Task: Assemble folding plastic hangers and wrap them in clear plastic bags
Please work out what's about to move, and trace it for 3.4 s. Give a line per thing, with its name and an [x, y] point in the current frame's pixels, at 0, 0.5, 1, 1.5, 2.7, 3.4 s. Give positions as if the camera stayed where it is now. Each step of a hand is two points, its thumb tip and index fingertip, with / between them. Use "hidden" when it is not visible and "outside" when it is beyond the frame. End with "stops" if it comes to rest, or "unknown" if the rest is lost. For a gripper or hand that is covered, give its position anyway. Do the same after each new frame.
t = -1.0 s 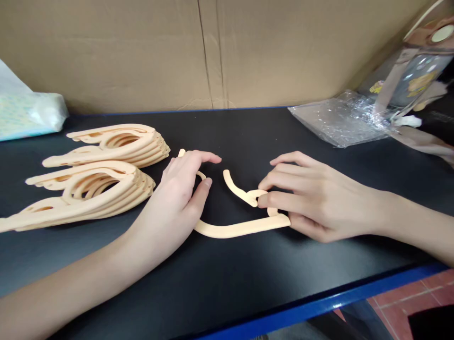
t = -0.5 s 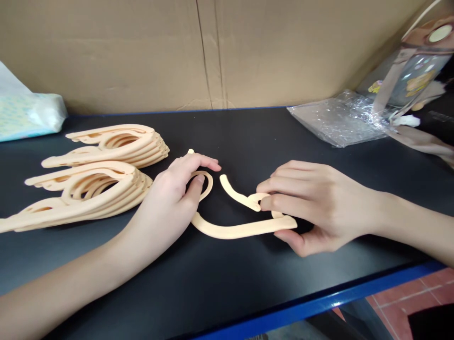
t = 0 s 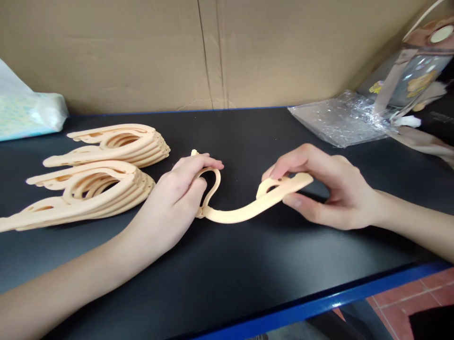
peach folding plastic hanger: [231, 206] [251, 193] [274, 193] [258, 183] [246, 193] [243, 194]
left hand: [203, 175]/[222, 168] [212, 189]/[239, 169] [240, 206]/[249, 183] [237, 199]/[227, 187] [245, 216]/[239, 173] [245, 214]/[241, 166]
right hand: [281, 195]/[275, 187] [290, 145]/[288, 135] [280, 142]/[275, 139] [265, 194]/[244, 159] [267, 172]/[248, 164] [268, 182]/[246, 169]

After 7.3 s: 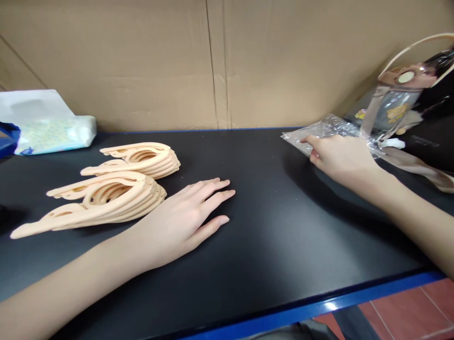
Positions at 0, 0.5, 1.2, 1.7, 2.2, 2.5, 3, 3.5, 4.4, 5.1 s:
clear plastic bag: [326, 135] [262, 166] [224, 180] [229, 188] [236, 192] [245, 198] [240, 197] [262, 222] [263, 220] [250, 224]
left hand: [227, 219]/[234, 195] [228, 212]/[232, 168] [227, 222]/[236, 199] [217, 217]/[235, 198] [222, 217]/[235, 197] [212, 219]/[241, 202] [207, 221]/[239, 193] [235, 245]/[246, 191] [244, 258]/[248, 187] [245, 264]/[239, 188]
right hand: [315, 150]/[308, 143] [283, 182]/[269, 168] [275, 190]/[268, 184] [283, 171]/[276, 169] [284, 174]/[277, 177] [274, 182]/[275, 187] [268, 201]/[256, 182] [270, 260]/[236, 209] [266, 272]/[231, 202] [203, 151]/[199, 136]

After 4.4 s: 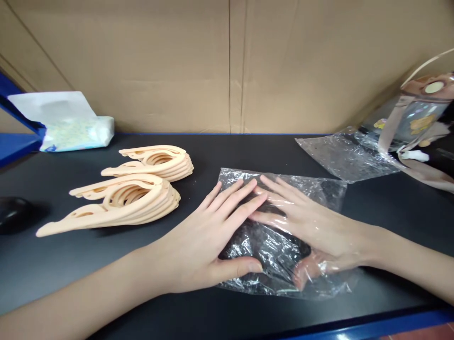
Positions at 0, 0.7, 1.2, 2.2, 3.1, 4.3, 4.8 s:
peach folding plastic hanger: [106, 198] [106, 198] [107, 202] [135, 212] hidden [257, 197] [247, 196]
clear plastic bag: [284, 233] [271, 236] [279, 248] [279, 248] [278, 233] [275, 233] [274, 232]
left hand: [262, 271]/[265, 196] [264, 278]/[254, 196] [262, 275]/[254, 197] [260, 268]/[256, 209] [257, 254]/[252, 198] [260, 261]/[254, 205] [261, 261]/[253, 202]
right hand: [283, 286]/[248, 211] [224, 158]/[219, 141] [109, 230]/[129, 201] [168, 225]/[183, 202] unknown

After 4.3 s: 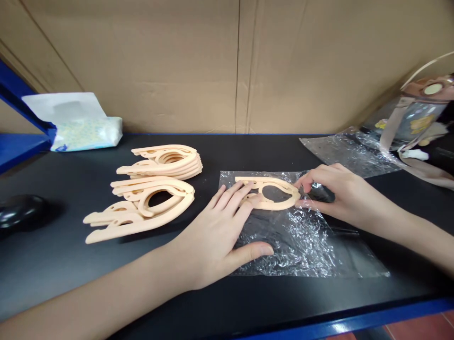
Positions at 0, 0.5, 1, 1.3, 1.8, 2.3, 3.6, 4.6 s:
peach folding plastic hanger: [266, 194] [257, 192] stops
clear plastic bag: [287, 227] [286, 226] [291, 237] [291, 237] [291, 237] [291, 237] [286, 223] [282, 217]
peach folding plastic hanger: [143, 209] [143, 209] [143, 209] [143, 209] [145, 203] [303, 159] [327, 199] [258, 189]
left hand: [274, 253]/[264, 201] [275, 253]/[263, 199] [276, 253]/[261, 198] [274, 250]/[262, 208] [273, 253]/[261, 206] [275, 253]/[261, 198] [272, 250]/[262, 199] [270, 244]/[261, 193]
right hand: [295, 202]/[306, 195] [288, 199]/[301, 199] [298, 158]/[291, 164] [192, 211]/[189, 194] [176, 205]/[189, 198] [332, 179]/[343, 175] [365, 217]/[362, 212] [288, 206]/[285, 198]

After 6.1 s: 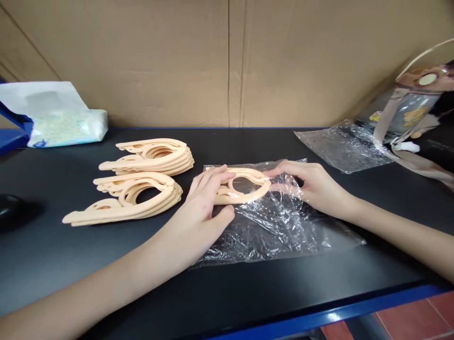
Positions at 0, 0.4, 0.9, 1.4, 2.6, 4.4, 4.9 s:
peach folding plastic hanger: [238, 190] [241, 190] [238, 193] [241, 200] [246, 198] stops
clear plastic bag: [270, 214] [269, 210] [268, 213] [272, 220] [273, 228] [280, 225] [280, 229]
peach folding plastic hanger: [236, 184] [239, 184] [237, 188] [241, 191] [246, 192] stops
left hand: [230, 200]/[237, 178] [236, 201]/[238, 179] [239, 207]/[230, 178] [244, 214]/[233, 177] [258, 226]/[261, 191] [262, 241]/[262, 196] [269, 265]/[271, 201]
right hand: [268, 189]/[263, 181] [272, 191]/[262, 175] [273, 192]/[261, 176] [275, 196]/[261, 178] [261, 163]/[254, 157] unknown

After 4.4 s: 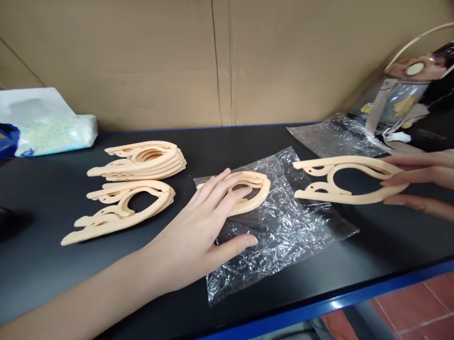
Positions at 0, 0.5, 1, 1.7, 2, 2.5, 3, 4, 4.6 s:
peach folding plastic hanger: hidden hidden [330, 213] [269, 243] [260, 247] [254, 236] stops
peach folding plastic hanger: [119, 208] [119, 208] [119, 208] [119, 208] [119, 208] [119, 208] [115, 211] [114, 221] [195, 181]
left hand: [254, 239]/[253, 194] [261, 263]/[262, 198] [265, 284]/[268, 200] [265, 296]/[263, 206] [260, 289]/[264, 204] [259, 267]/[260, 201] [252, 259]/[257, 211] [255, 265]/[264, 206] [258, 266]/[264, 211]

